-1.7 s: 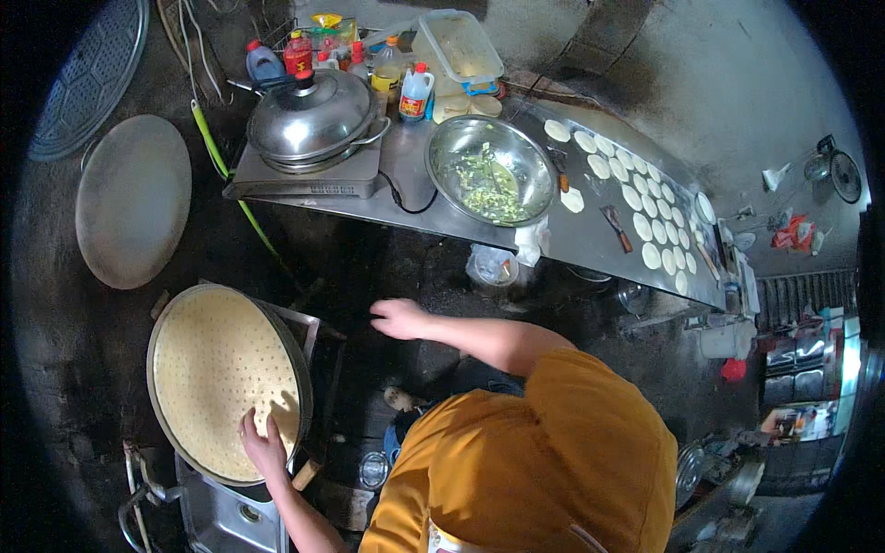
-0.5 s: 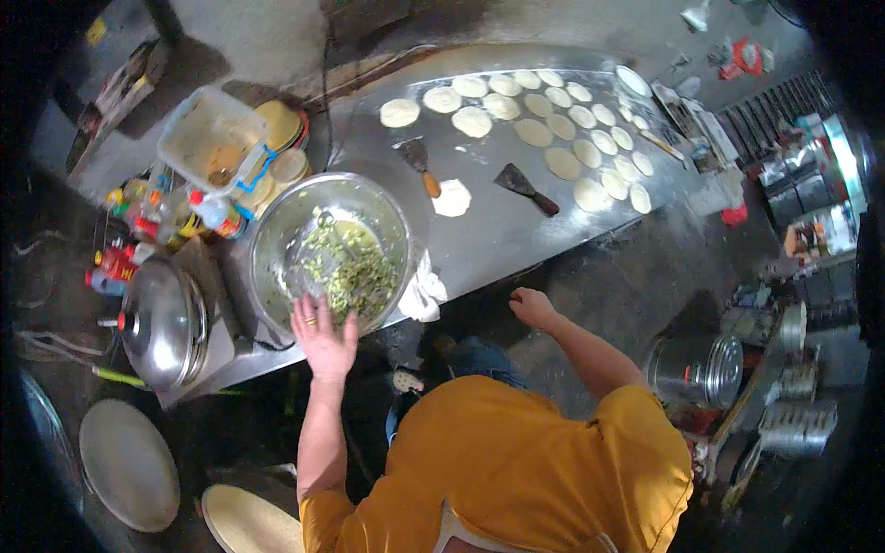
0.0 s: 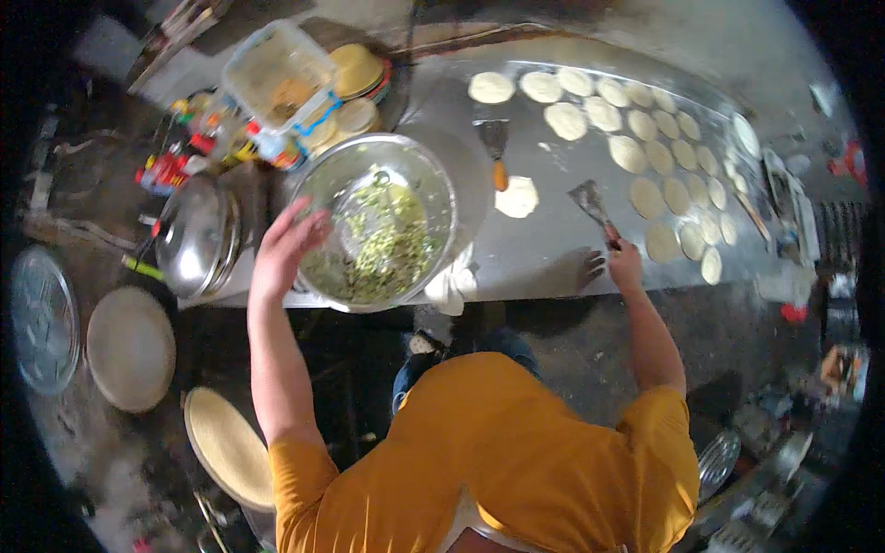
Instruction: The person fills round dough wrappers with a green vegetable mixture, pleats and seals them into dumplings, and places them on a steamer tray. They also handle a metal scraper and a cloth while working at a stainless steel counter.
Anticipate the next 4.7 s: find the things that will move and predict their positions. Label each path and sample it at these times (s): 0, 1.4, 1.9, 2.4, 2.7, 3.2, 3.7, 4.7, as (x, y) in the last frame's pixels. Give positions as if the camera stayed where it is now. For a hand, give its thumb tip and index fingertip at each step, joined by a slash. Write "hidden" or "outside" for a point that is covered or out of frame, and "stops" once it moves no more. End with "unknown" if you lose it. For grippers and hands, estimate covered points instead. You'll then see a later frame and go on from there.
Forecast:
metal scraper with dark handle: (596, 212) (625, 255) (625, 255) (616, 226) (611, 214) (597, 199) (581, 191) (571, 133)
left hand: (316, 229)/(301, 204) (398, 212)/(402, 176) (415, 206)/(415, 170) (341, 240)/(330, 212) (349, 252)/(336, 221) (441, 295)/(438, 262) (448, 323)/(440, 291) (444, 300)/(435, 273)
right hand: (611, 254)/(616, 241) (564, 375)/(569, 375) (577, 347)/(580, 348) (600, 258)/(607, 249) (600, 253)/(609, 244) (589, 226)/(592, 226) (590, 213)/(587, 214) (566, 141)/(565, 145)

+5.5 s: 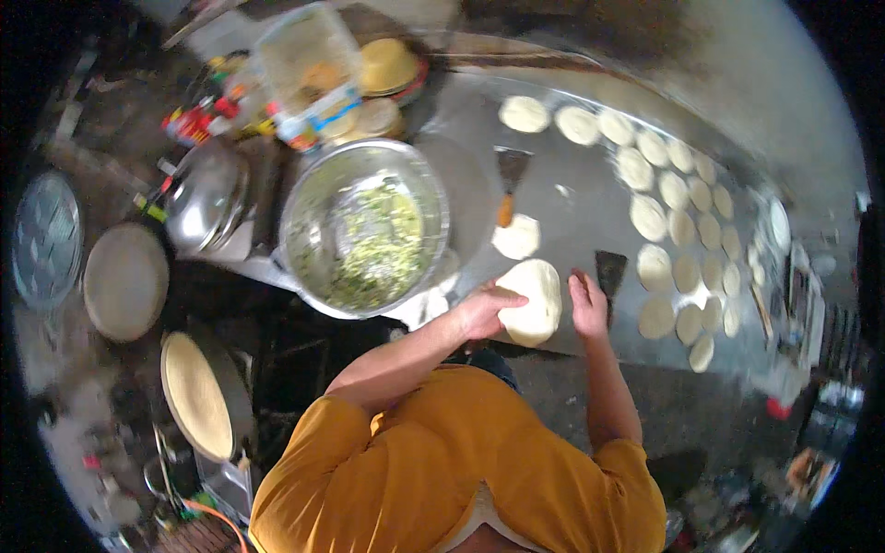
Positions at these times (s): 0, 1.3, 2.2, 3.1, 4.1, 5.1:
round dough wrapper: (530, 301) (266, 367) (282, 366) (302, 310) (345, 334) (334, 325)
metal spoon: hidden (494, 267) (328, 281) (336, 269) hidden hidden
left hand: (517, 300)/(529, 282) (270, 367)/(282, 345) (289, 368)/(303, 350) (305, 310)/(321, 290) (363, 334)/(367, 316) (354, 330)/(356, 303)
right hand: (571, 280)/(573, 270) (517, 284)/(522, 277) (357, 262)/(362, 260) (371, 262)/(381, 262) (366, 279)/(377, 270) (354, 278)/(363, 277)

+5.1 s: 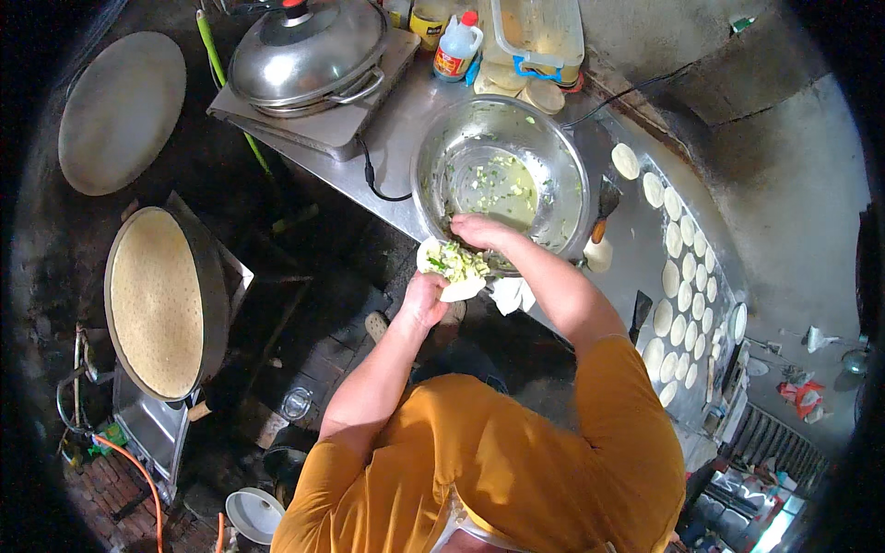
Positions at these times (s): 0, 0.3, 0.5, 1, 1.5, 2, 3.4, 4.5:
round dough wrapper: (452, 270) (451, 271) (431, 282) (473, 202) (490, 196) (521, 207) (506, 210) (497, 216)
left hand: (448, 281)/(454, 253) (448, 284)/(452, 254) (435, 294)/(434, 256) (465, 221)/(480, 182) (478, 209)/(504, 171) (508, 213)/(535, 190) (505, 209)/(511, 185) (496, 205)/(504, 197)
right hand: (454, 226)/(455, 229) (453, 238)/(454, 237) (432, 258)/(435, 251) (486, 178)/(479, 176) (518, 203)/(511, 185) (545, 211)/(545, 197) (542, 205)/(543, 202) (536, 214)/(538, 210)

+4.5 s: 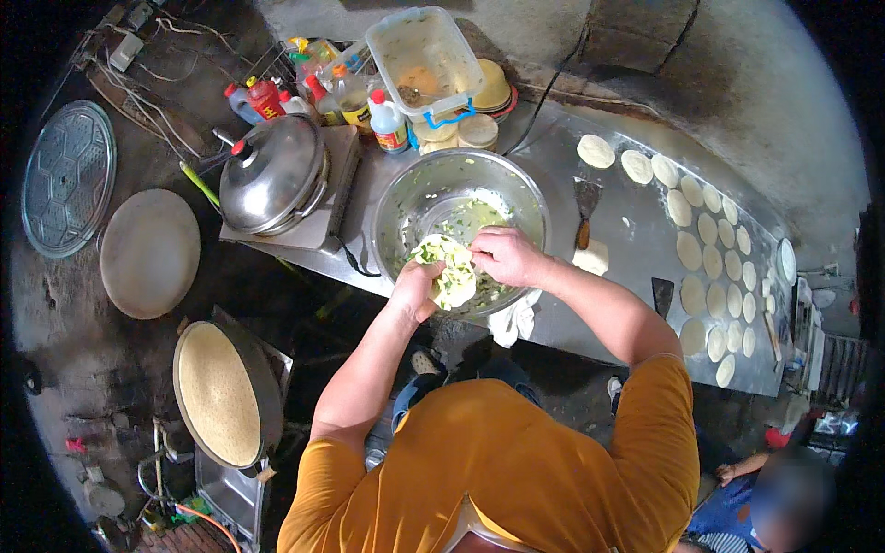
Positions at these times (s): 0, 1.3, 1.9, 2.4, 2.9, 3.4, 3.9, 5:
round dough wrapper: (444, 271) (437, 274) (418, 273) (398, 281) (380, 286) (392, 284) (410, 276) (442, 261)
left hand: (443, 261)/(453, 248) (438, 273)/(443, 253) (417, 262)/(430, 258) (392, 268)/(406, 259) (383, 279)/(388, 259) (396, 277)/(406, 261) (411, 276)/(424, 250) (409, 244)/(444, 232)
right hand: (473, 258)/(476, 253) (467, 265)/(468, 258) (442, 263)/(444, 260) (416, 269)/(419, 266) (397, 276)/(401, 269) (406, 276)/(408, 270) (424, 282)/(421, 256) (456, 267)/(464, 255)

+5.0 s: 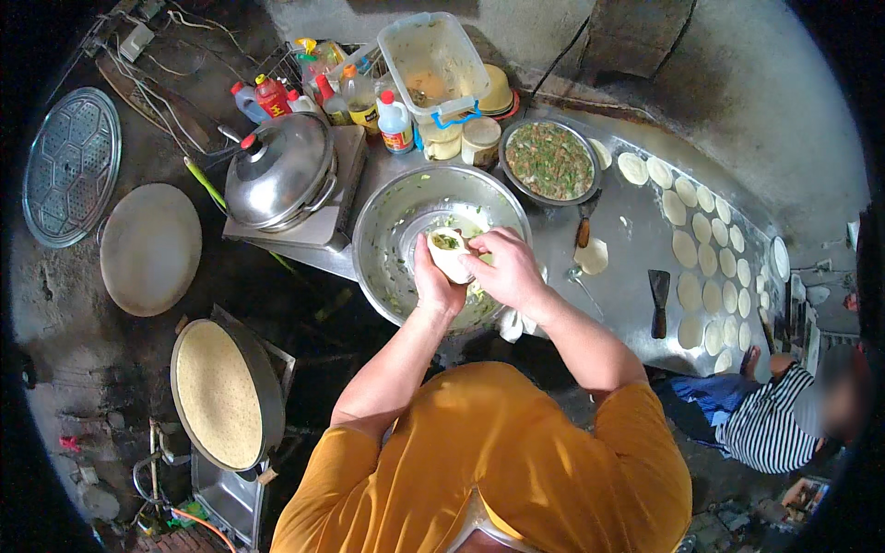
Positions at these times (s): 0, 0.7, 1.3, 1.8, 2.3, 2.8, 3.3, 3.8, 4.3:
round dough wrapper: (451, 254) (422, 260) (434, 248) (433, 244) (430, 245) (420, 274) (425, 268) (437, 323) (333, 361)
left hand: (418, 239)/(452, 228) (378, 252)/(411, 238) (388, 231)/(424, 223) (392, 213)/(431, 217) (393, 211)/(428, 220) (413, 208)/(440, 233) (389, 217)/(428, 234) (403, 280)/(458, 280) (304, 354)/(329, 340)
right hand: (466, 259)/(474, 247) (439, 262)/(441, 257) (454, 251)/(455, 250) (452, 241)/(455, 240) (445, 239)/(448, 237) (428, 259)/(434, 256) (436, 236)/(435, 242) (427, 284)/(436, 289) (351, 390)/(340, 325)

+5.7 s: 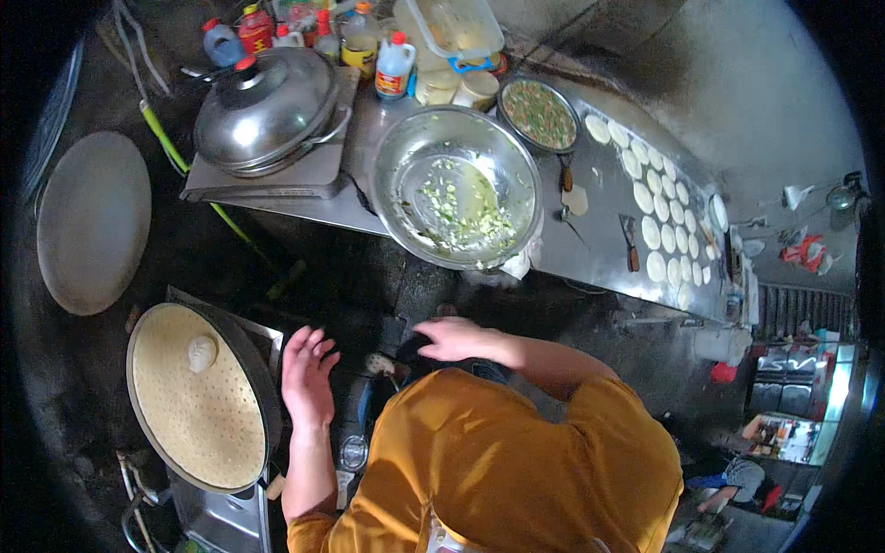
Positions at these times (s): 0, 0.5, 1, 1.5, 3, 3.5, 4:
large steel mixing bowl: (456, 187) (457, 187) (453, 187) (226, 516) (225, 505) (225, 505) hidden
white cloth: (523, 259) (523, 259) (523, 259) hidden (524, 214) (542, 203) (538, 176)
left hand: (303, 348)/(306, 329) (406, 281)/(411, 279) (430, 272)/(430, 266) (308, 547)/(299, 538) (352, 456)/(341, 451) (523, 186)/(520, 183) (530, 194)/(527, 171)
right hand: (422, 353)/(417, 329) (522, 223)/(513, 231) (533, 202)/(524, 197) (389, 308)/(369, 287) (510, 214)/(530, 190) (533, 207)/(545, 180) (524, 226)/(527, 212)

